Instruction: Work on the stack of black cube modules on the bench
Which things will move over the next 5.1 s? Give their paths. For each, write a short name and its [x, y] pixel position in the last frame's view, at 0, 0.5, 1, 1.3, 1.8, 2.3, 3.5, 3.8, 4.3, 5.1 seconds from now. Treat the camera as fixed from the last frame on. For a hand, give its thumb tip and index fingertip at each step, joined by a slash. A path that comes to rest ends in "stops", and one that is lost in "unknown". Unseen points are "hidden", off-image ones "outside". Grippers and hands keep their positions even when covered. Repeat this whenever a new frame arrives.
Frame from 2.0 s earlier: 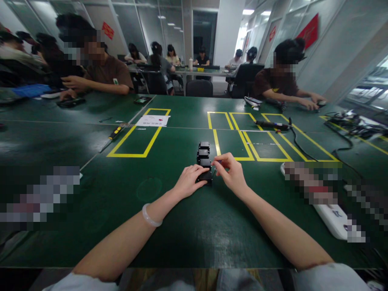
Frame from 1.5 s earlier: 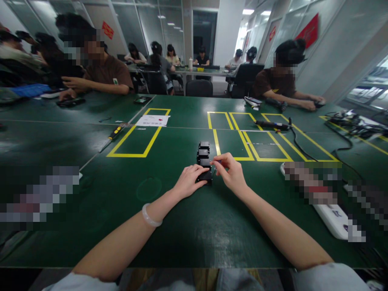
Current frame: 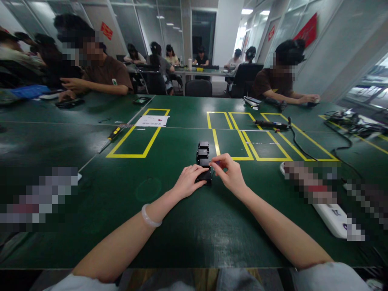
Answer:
small thin screwdriver: [212, 167] [212, 167] [211, 167] [212, 167] [212, 165] [210, 160] stops
right hand: [214, 165]/[214, 162] [215, 164]/[212, 162] [214, 164]/[210, 163] [214, 164]/[211, 164] [214, 160]/[213, 166] [210, 154]/[216, 160] [212, 159]/[213, 161] stops

